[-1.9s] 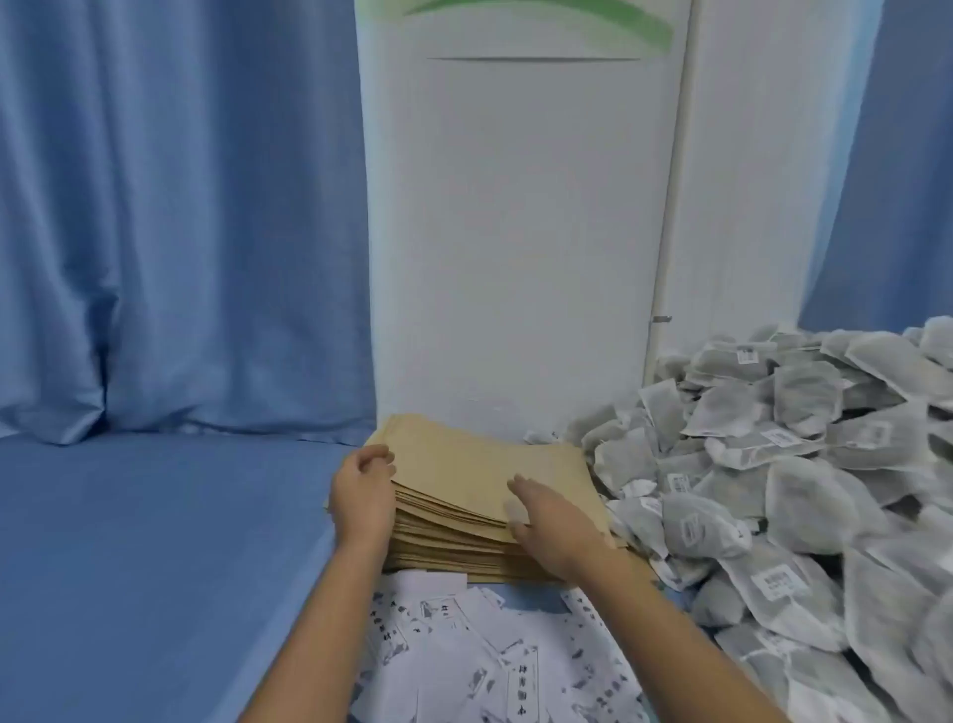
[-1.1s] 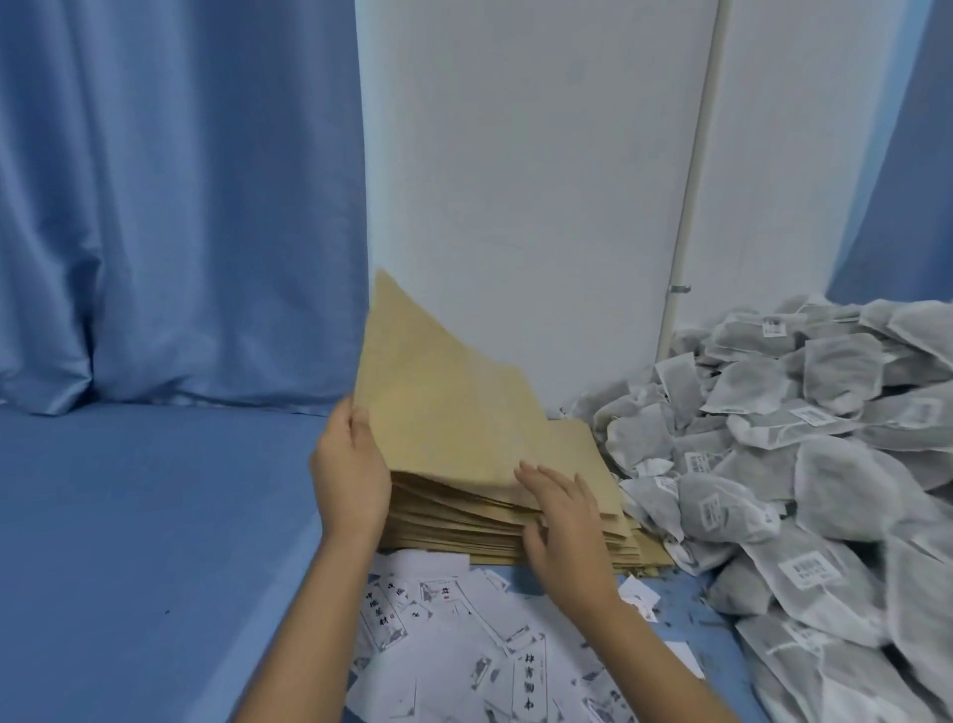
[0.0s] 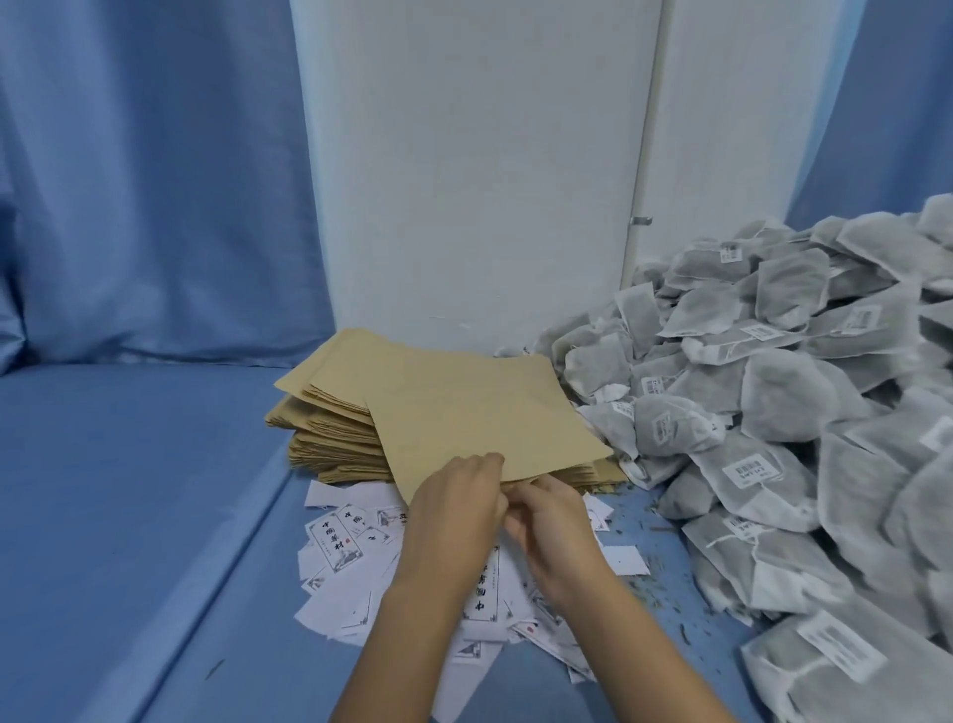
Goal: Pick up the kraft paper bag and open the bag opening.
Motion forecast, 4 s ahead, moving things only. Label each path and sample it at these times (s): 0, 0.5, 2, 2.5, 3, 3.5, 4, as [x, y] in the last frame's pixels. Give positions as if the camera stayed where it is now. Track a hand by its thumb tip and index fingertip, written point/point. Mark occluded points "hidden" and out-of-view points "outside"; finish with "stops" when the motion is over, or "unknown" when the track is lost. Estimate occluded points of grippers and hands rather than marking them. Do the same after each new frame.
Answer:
kraft paper bag: [479, 417] [496, 420] [499, 428] [489, 418] [448, 381] [471, 430] [484, 412]
left hand: [491, 477]/[500, 456] [509, 488]/[526, 467] [416, 522]/[440, 481] [398, 492]/[412, 443] [460, 460]/[483, 432] [451, 487]/[466, 461] [456, 484]/[474, 477]
right hand: [500, 497]/[516, 491] [509, 488]/[513, 478] [565, 483]/[555, 480] [569, 456]/[554, 455] [525, 481]/[473, 412] [556, 474]/[523, 421] [575, 490]/[529, 409]

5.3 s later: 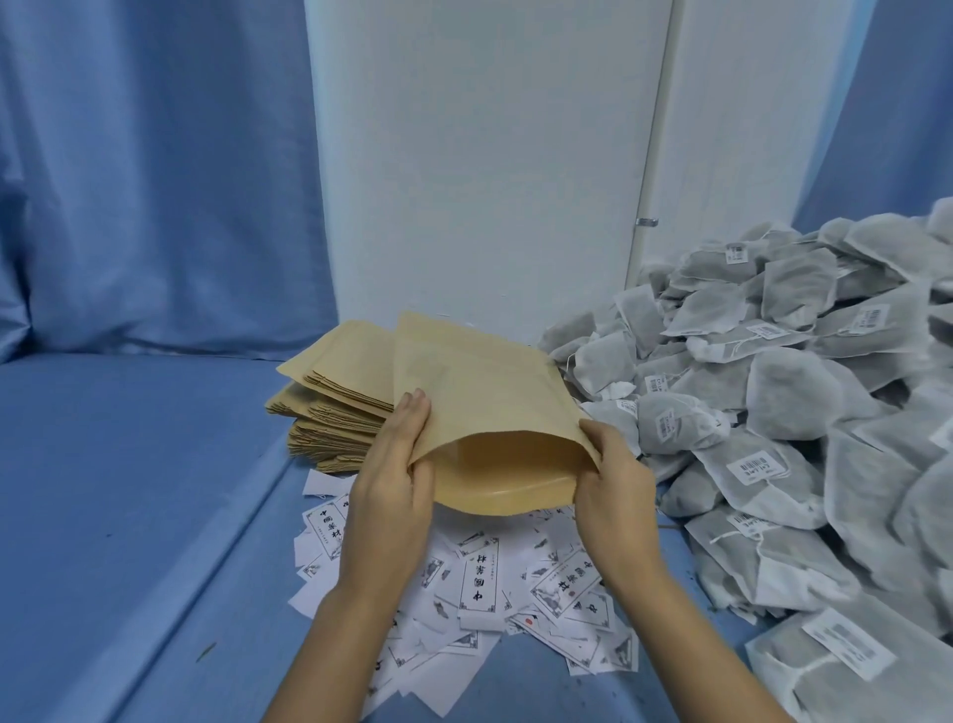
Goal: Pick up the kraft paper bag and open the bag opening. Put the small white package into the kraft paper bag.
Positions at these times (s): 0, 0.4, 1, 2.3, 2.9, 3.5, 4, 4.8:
kraft paper bag: [488, 410] [474, 411] [539, 410] [509, 387] [477, 374] [472, 381] [496, 398] [513, 404]
bunch of small white packets: [681, 423] [681, 423] [694, 429] [620, 454] [605, 451] [560, 467] [498, 411] [513, 412]
bunch of small white packets: hidden hidden hidden [611, 527] [568, 544] stops
left hand: [415, 450]/[432, 391] [458, 431]/[462, 388] [481, 398]/[477, 358] [420, 380]/[429, 360] [390, 383]/[402, 343] [460, 405]/[462, 379] [460, 401]/[467, 375] [474, 399]/[480, 379]
right hand: [601, 483]/[581, 419] [558, 428]/[554, 408] [695, 473]/[697, 451] [615, 489]/[616, 440] [598, 451]/[599, 452] [556, 435]/[530, 453] [506, 375]/[483, 387] [555, 455]/[543, 472]

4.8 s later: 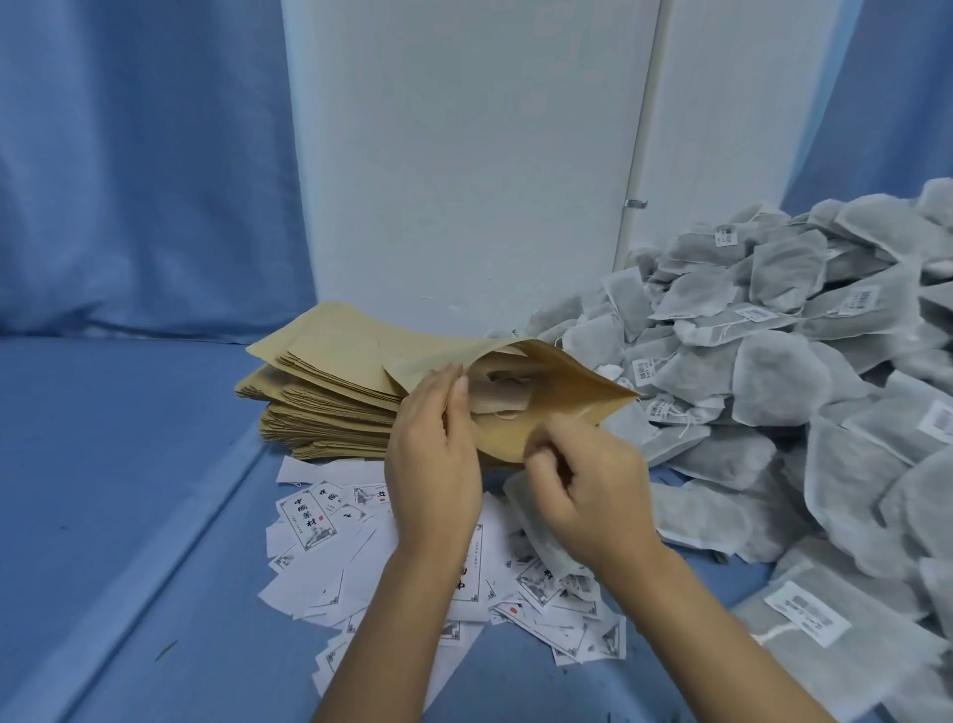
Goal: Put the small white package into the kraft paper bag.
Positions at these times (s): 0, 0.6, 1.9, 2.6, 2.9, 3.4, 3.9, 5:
kraft paper bag: [499, 385] [526, 393] [525, 396] [497, 392] [494, 384] [483, 377] [489, 379] [495, 388]
bunch of small white packets: [499, 392] [519, 399] [506, 397] [477, 393] hidden hidden hidden hidden
bunch of small white packets: [539, 529] [544, 518] [615, 514] [577, 517] [575, 494] [540, 429] [510, 411] [504, 384]
small white packet: [628, 428] [628, 428] [628, 428] [628, 428] [628, 428] hidden hidden [606, 446]
left hand: [457, 379]/[464, 359] [476, 389]/[474, 351] [436, 384]/[439, 352] [409, 377]/[409, 342] [455, 391]/[452, 358] [492, 401]/[482, 372] [483, 397]/[478, 372] [460, 384]/[461, 359]
right hand: [543, 438]/[530, 456] [539, 493]/[575, 486] [600, 511]/[622, 483] [569, 486]/[547, 459] [576, 471]/[553, 449] [552, 386]/[548, 401] [536, 364]/[525, 395] [613, 452]/[611, 441]

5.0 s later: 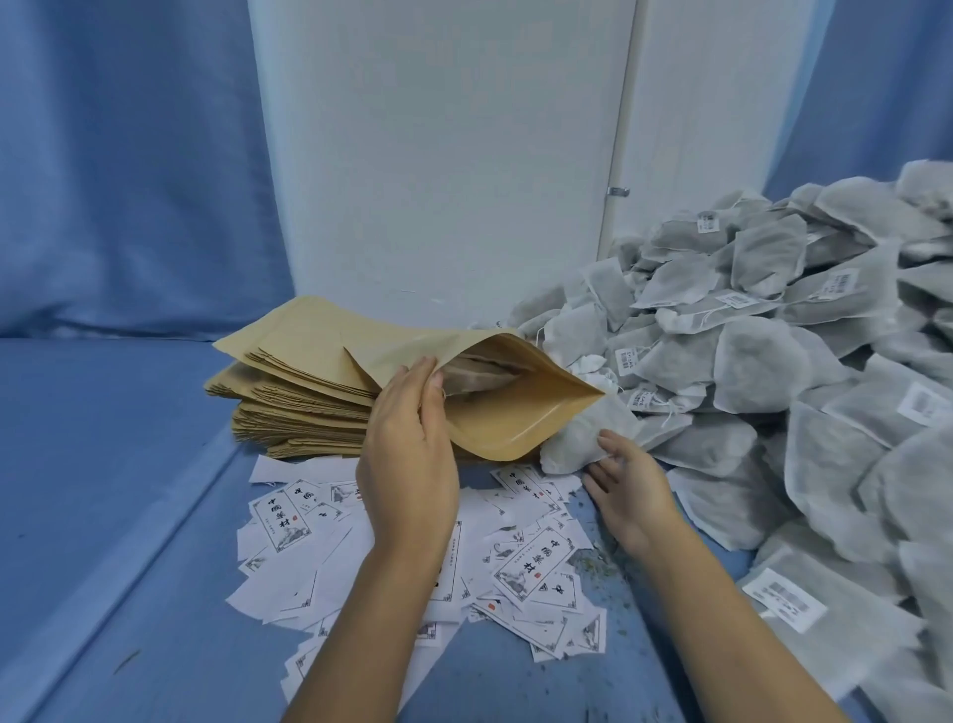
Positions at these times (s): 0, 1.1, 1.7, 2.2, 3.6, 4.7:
bunch of small white packets: [476, 376] hidden hidden hidden [487, 392] hidden
small white packet: [587, 437] [508, 412] [478, 399] hidden hidden hidden
white printed label paper: hidden hidden hidden hidden [504, 504] [476, 402]
left hand: [431, 376]/[434, 351] [458, 389]/[453, 357] [457, 387]/[456, 358] [462, 386]/[462, 359] [434, 387]/[439, 362] [451, 392]/[454, 367]
right hand: [594, 443]/[593, 431] [534, 397]/[520, 399] [488, 378]/[479, 392] [467, 380]/[451, 405] [478, 522]/[479, 480] [476, 401]/[462, 397]

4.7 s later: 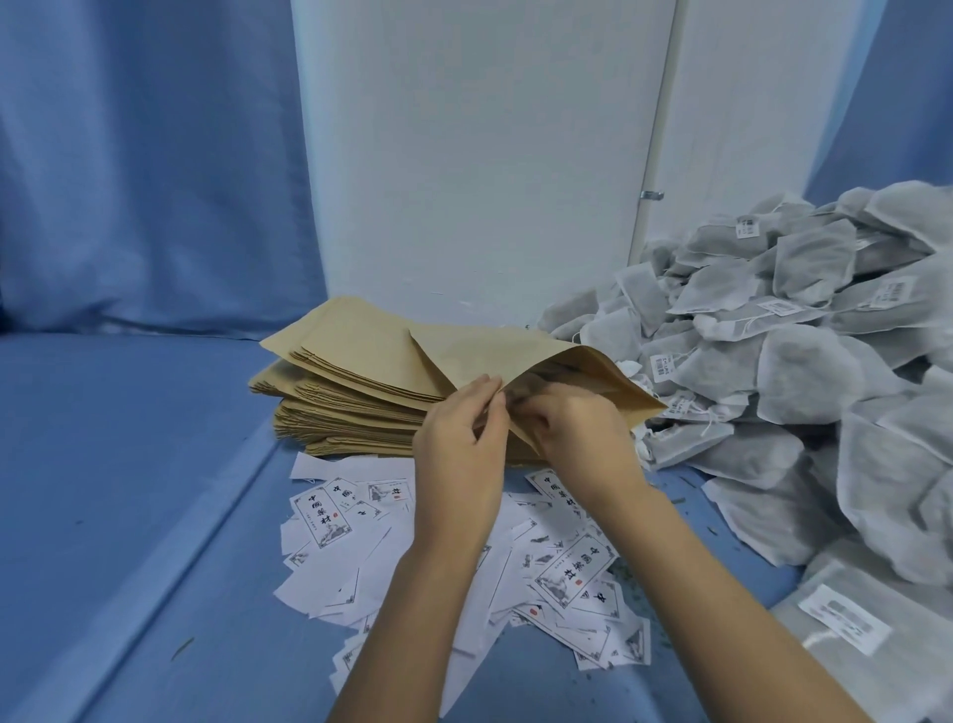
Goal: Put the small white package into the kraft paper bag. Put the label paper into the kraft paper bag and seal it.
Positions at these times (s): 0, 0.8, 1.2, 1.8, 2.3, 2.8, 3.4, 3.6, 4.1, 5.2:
kraft paper bag: [514, 376] [520, 382] [510, 374] [510, 380] [491, 375] [505, 381] [523, 388] [520, 390] [514, 391] [489, 393]
bunch of small white packets: hidden [562, 391] [545, 387] [520, 381] [500, 376] hidden hidden hidden hidden hidden
white printed label paper: [517, 405] [538, 427] [523, 427] hidden hidden hidden hidden hidden hidden hidden
left hand: [496, 395]/[498, 370] [480, 389]/[486, 387] [520, 412]/[421, 371] [498, 460]/[519, 423] [451, 416]/[492, 409] [482, 429]/[483, 446] [483, 429]/[481, 445] [482, 430]/[485, 442] [458, 423]/[446, 432] [492, 426]/[497, 438]
right hand: [517, 404]/[502, 401] [487, 392]/[468, 444] [526, 415]/[528, 382] [526, 403]/[515, 387] [520, 377]/[530, 435] [479, 411]/[488, 450] [504, 426]/[512, 448] [505, 425]/[513, 451] [513, 424]/[520, 448] [519, 430]/[526, 451]

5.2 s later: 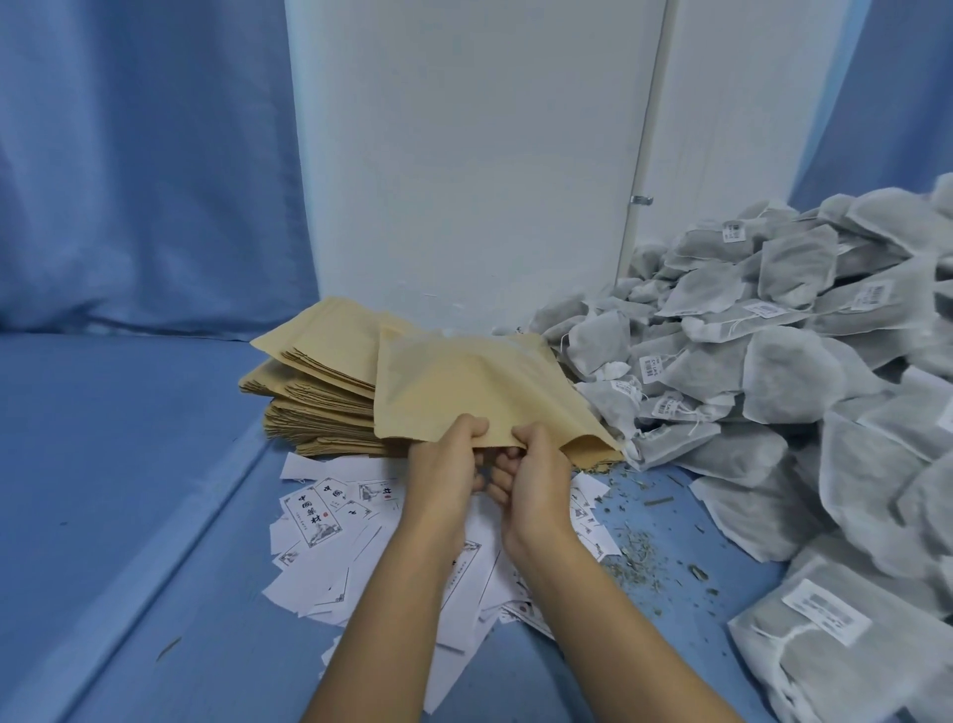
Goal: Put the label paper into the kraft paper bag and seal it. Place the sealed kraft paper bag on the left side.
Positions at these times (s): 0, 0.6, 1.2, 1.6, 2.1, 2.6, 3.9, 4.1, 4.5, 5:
kraft paper bag: [479, 392] [457, 388] [423, 386] [413, 379] [418, 378] [450, 386] [385, 378] [297, 310] [161, 339] [162, 364]
left hand: [482, 425]/[487, 436] [494, 431]/[502, 450] [489, 436]/[491, 456] [481, 438]/[484, 455] [454, 425]/[451, 444] [459, 422]/[465, 437] [387, 410]/[369, 388] [294, 337]/[280, 318] [190, 332]/[206, 333] [299, 380]/[298, 383]
right hand: [510, 430]/[516, 450] [504, 433]/[508, 454] [493, 447]/[505, 462] [487, 442]/[493, 461] [498, 433]/[504, 448] [483, 432]/[475, 460] [471, 439]/[472, 422] [389, 375]/[391, 352] [371, 306]/[365, 311] [434, 410]/[425, 401]

